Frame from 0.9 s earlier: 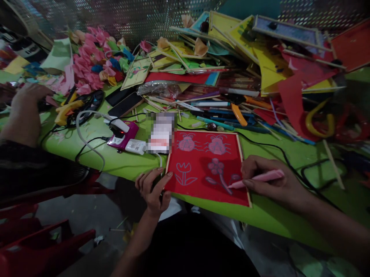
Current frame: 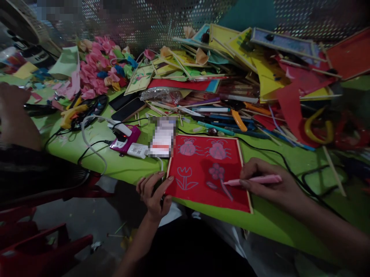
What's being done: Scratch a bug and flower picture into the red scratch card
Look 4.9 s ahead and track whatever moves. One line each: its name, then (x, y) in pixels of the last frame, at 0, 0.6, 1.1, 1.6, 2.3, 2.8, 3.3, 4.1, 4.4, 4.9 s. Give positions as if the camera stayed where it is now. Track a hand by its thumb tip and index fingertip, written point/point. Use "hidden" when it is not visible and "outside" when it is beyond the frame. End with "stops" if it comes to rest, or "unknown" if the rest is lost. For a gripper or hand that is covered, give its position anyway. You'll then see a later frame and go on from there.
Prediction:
red wood-framed scratch card: (208, 172) (208, 172) (209, 172) (224, 172) (224, 173) (219, 174) (220, 174) (222, 175) (222, 176) (220, 174)
pink scratch pen: (254, 181) (270, 162) (284, 156) (287, 151) (259, 168) (317, 175) (318, 206) (310, 198) (297, 194) (271, 199)
left hand: (169, 195)/(172, 178) (170, 194)/(172, 178) (171, 191)/(172, 180) (187, 197)/(188, 182) (194, 208)/(192, 189) (165, 192)/(171, 183) (188, 144)/(190, 143) (199, 147)/(204, 148) (196, 143)/(204, 144) (196, 142)/(207, 142)
right hand: (238, 181)/(245, 185) (264, 157)/(266, 161) (277, 148)/(280, 154) (283, 145)/(289, 152) (255, 168)/(250, 162) (312, 167)/(307, 165) (326, 204)/(312, 201) (317, 197)/(313, 195) (294, 192)/(295, 188) (260, 191)/(263, 189)

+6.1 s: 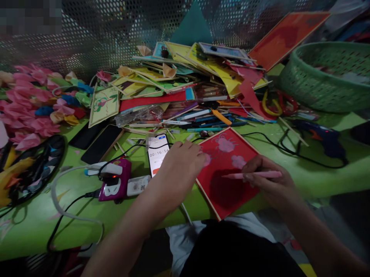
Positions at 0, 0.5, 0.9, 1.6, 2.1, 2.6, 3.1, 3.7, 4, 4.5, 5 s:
pink scratch pen: (253, 175) (250, 177) (249, 177) (249, 181) (248, 176) (249, 177) (251, 177) (254, 179) (254, 180) (251, 183) (248, 185)
left hand: (200, 167)/(204, 163) (211, 223)/(215, 201) (212, 220)/(216, 202) stops
right hand: (242, 174)/(248, 177) (240, 174)/(246, 177) (238, 174)/(243, 178) (239, 178)/(245, 183) (238, 173)/(243, 178) (239, 173)/(245, 178) (241, 174)/(247, 178) (243, 176)/(249, 180) (242, 177)/(250, 182) (240, 180)/(247, 185) (237, 184)/(243, 187)

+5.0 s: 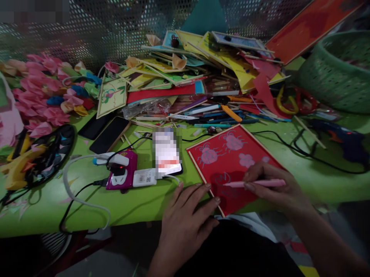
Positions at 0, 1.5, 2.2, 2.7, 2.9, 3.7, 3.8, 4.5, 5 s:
pink scratch pen: (255, 184) (247, 181) (251, 183) (249, 182) (248, 181) (248, 183) (249, 183) (252, 184) (256, 185)
right hand: (244, 182)/(249, 185) (237, 182)/(241, 182) (242, 181)/(248, 185) (241, 182)/(244, 184) (240, 183)/(242, 183) (239, 184)/(242, 185) (238, 184)/(243, 185) (242, 184)/(248, 188) (244, 183)/(252, 187)

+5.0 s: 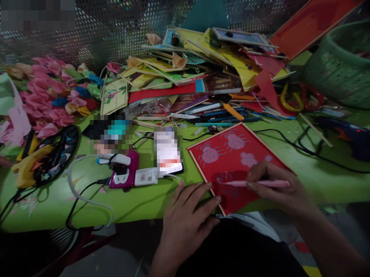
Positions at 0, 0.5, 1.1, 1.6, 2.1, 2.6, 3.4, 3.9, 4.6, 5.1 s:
pink scratch pen: (258, 184) (262, 182) (264, 179) (261, 177) (259, 176) (263, 178) (259, 176) (260, 177) stops
right hand: (246, 182)/(254, 186) (248, 179)/(256, 184) (250, 174)/(258, 181) (249, 172)/(255, 178) (248, 171)/(253, 178) (250, 173)/(257, 179) (248, 172)/(253, 177) (248, 174)/(254, 178) (249, 174)/(254, 179) (248, 176)/(255, 182)

